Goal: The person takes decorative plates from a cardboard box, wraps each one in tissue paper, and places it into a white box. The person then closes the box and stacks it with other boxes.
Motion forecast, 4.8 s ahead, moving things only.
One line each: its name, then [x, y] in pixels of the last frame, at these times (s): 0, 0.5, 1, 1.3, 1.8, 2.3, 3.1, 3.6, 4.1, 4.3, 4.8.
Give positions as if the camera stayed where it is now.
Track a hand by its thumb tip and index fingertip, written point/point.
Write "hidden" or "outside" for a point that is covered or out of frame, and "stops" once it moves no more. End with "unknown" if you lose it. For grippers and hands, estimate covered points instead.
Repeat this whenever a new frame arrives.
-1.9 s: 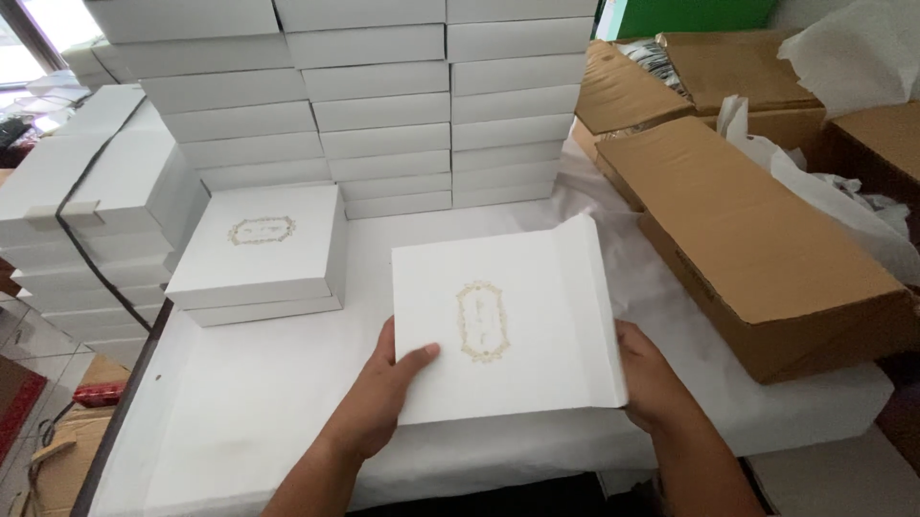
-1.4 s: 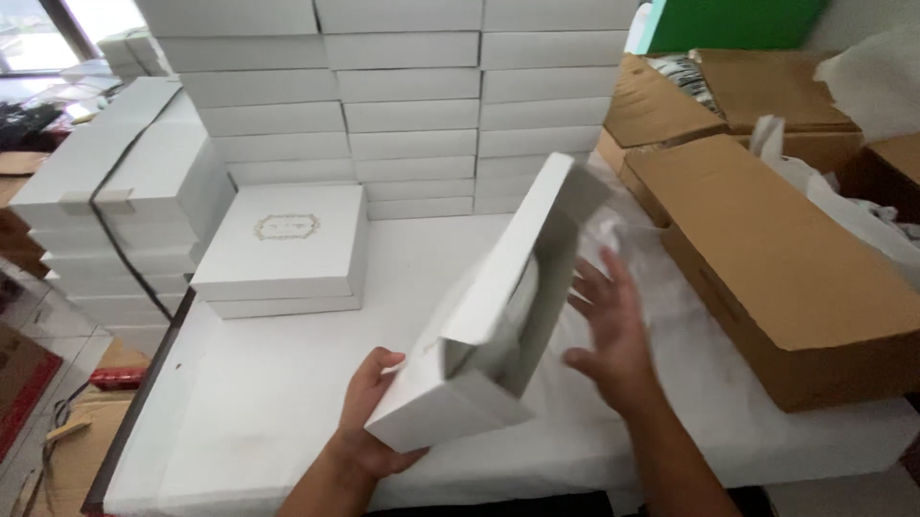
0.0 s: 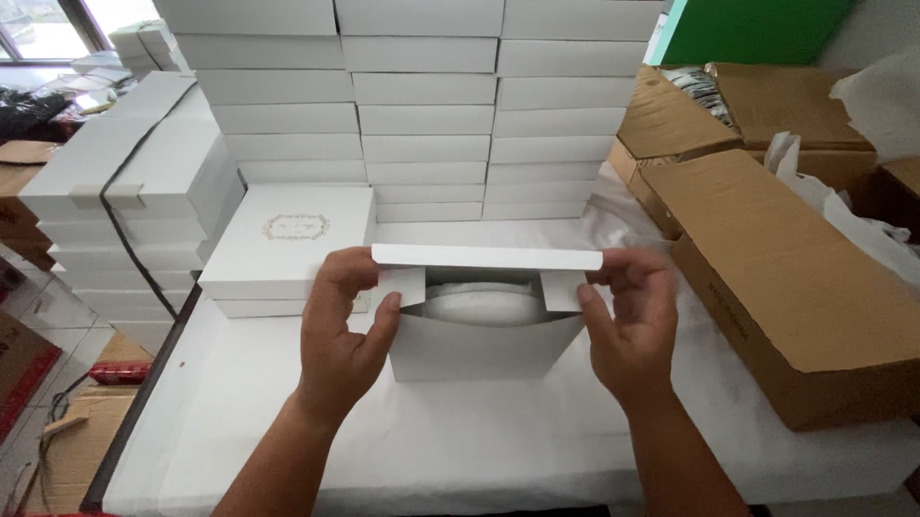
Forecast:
white box with gold emblem: [482, 313] [487, 323] [490, 322] [488, 320] [492, 317] [471, 323] [489, 327] [478, 426] [476, 434] [449, 385] [294, 231]
left hand: [389, 295]/[383, 264] [394, 304]/[415, 279] [391, 298]/[416, 287] [391, 308]/[415, 294] [473, 335]/[465, 285] [452, 332]/[443, 314] [433, 328]/[423, 325] [370, 482]/[379, 447] outside/[404, 454] [372, 471]/[369, 406] [251, 274]/[205, 245]
right hand: [588, 290]/[608, 259] [584, 299]/[573, 274] [603, 302]/[567, 275] [604, 299]/[567, 271] [532, 331]/[546, 287] [468, 318]/[460, 316] [566, 333]/[583, 290] [580, 501]/[567, 477] [566, 479]/[573, 406] [525, 413]/[531, 347] [350, 221]/[368, 208]

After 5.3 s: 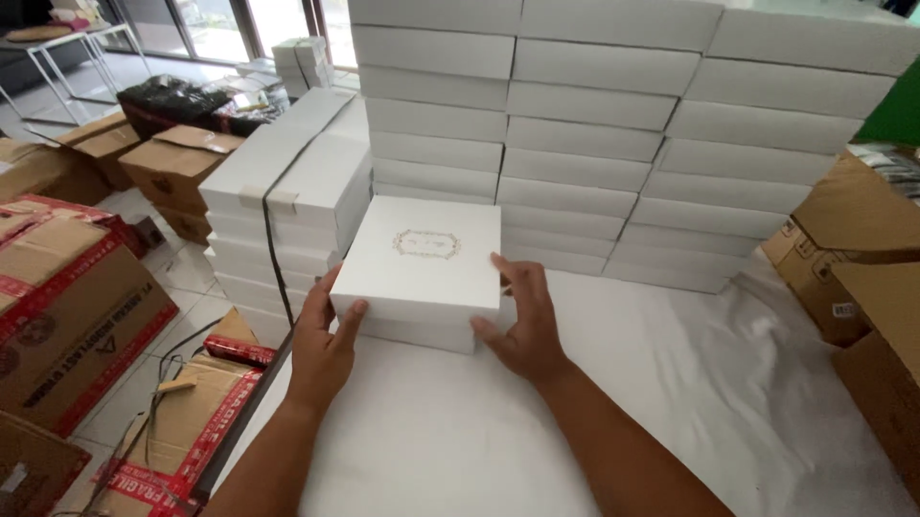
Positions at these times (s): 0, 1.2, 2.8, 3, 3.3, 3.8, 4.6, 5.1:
open cardboard box with tissue paper: [883, 359] [883, 359] outside outside outside outside outside outside
left hand: [365, 296]/[342, 265] [354, 319]/[368, 304] unknown
right hand: [473, 320]/[493, 259] [454, 325]/[485, 256] outside outside outside outside outside outside

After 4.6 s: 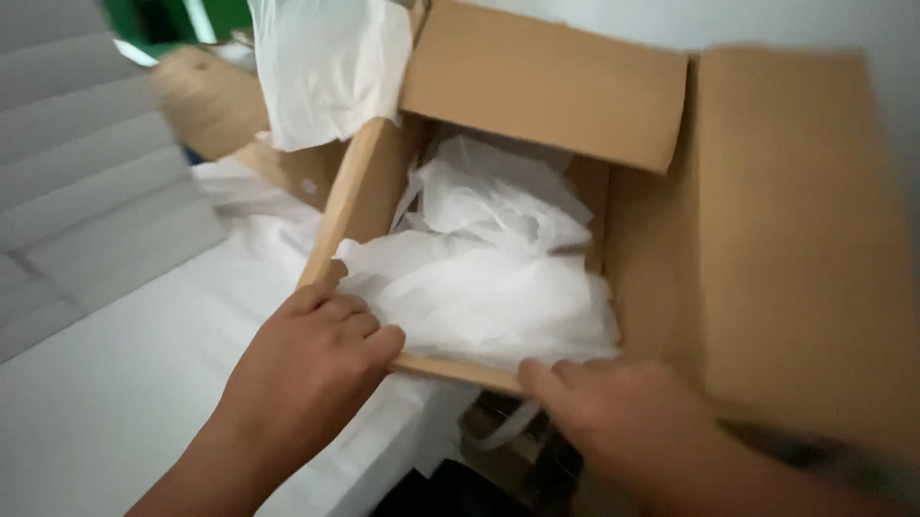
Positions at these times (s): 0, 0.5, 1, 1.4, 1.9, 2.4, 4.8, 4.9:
open cardboard box with tissue paper: [553, 237] [620, 250] [652, 307] [645, 260] [778, 363] [773, 482] [697, 484] [671, 454]
crumpled white tissue paper: [482, 266] [482, 266] [558, 302] [646, 504] stops
left hand: [354, 345]/[356, 373] [477, 400]/[498, 375] [477, 420]/[472, 423] [501, 357]/[500, 360] [631, 483]/[656, 470] outside unknown
right hand: [568, 413]/[544, 390] [601, 442]/[623, 411] [542, 296]/[525, 265] [592, 413]/[584, 352] outside/[814, 488] [760, 348]/[761, 295] outside/[657, 492] [630, 508]/[633, 468]

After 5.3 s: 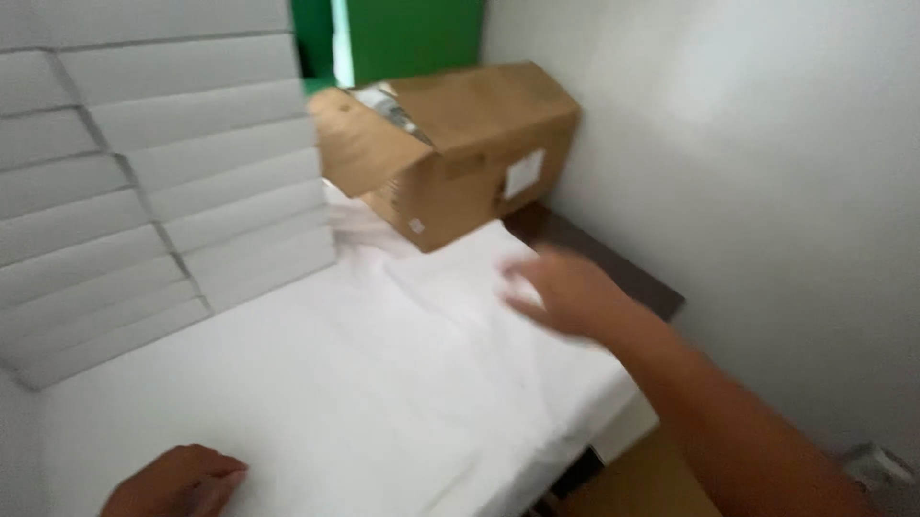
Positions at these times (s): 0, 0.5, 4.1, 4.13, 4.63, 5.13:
cardboard box of decorative plates: [446, 151] [475, 155] [462, 170] [461, 170] [465, 161] [435, 175]
left hand: [235, 479]/[243, 474] [234, 480]/[208, 494] unknown
right hand: [507, 296]/[509, 277] [398, 117]/[418, 109] [509, 129]/[513, 157] [509, 133]/[514, 158] [493, 147]/[511, 139] [454, 205]/[461, 208]

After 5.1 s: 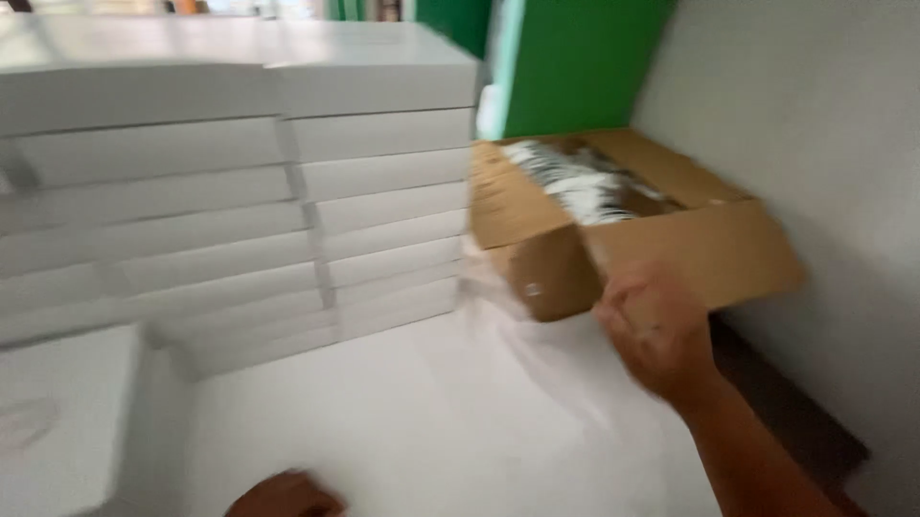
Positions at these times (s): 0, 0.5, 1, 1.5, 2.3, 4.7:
white box with gold emblem: [60, 424] [60, 424] [102, 393] [74, 411] [81, 406] outside
left hand: outside/[306, 510] outside/[39, 515] outside outside outside unknown
right hand: [604, 301]/[612, 307] outside/[200, 424] outside/[59, 442] outside/[81, 406] outside/[106, 399] [326, 484]/[309, 409]

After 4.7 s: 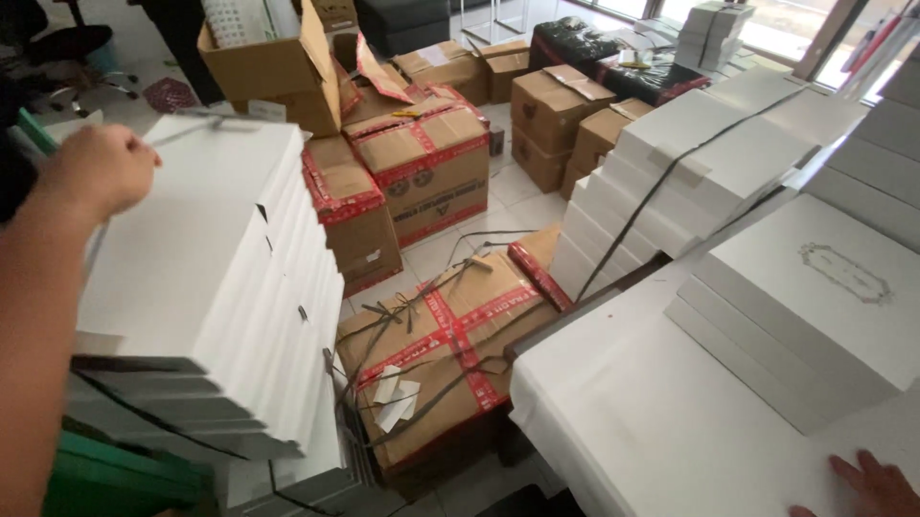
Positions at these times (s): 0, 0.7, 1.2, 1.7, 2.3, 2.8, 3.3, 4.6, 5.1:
strapped bundle of white boxes: [201, 287] [360, 221] [466, 263] [475, 259] stops
white box with gold emblem: [158, 287] [297, 220] [417, 244] [432, 242] [425, 231] [424, 248] [440, 259] [605, 353] [793, 485]
left hand: [140, 149]/[155, 169] [339, 76]/[335, 86] [485, 144]/[488, 157] [501, 176]/[498, 165] [400, 328]/[390, 266] [416, 338]/[400, 263] [407, 323]/[386, 251] [471, 377]/[467, 237] [701, 412]/[714, 385]
right hand: [781, 509]/[838, 453] [775, 514]/[817, 458] [772, 512]/[814, 457] [775, 514]/[816, 459] [583, 443]/[609, 390] [453, 281]/[429, 254] [471, 317]/[458, 287] [692, 463]/[718, 400] outside

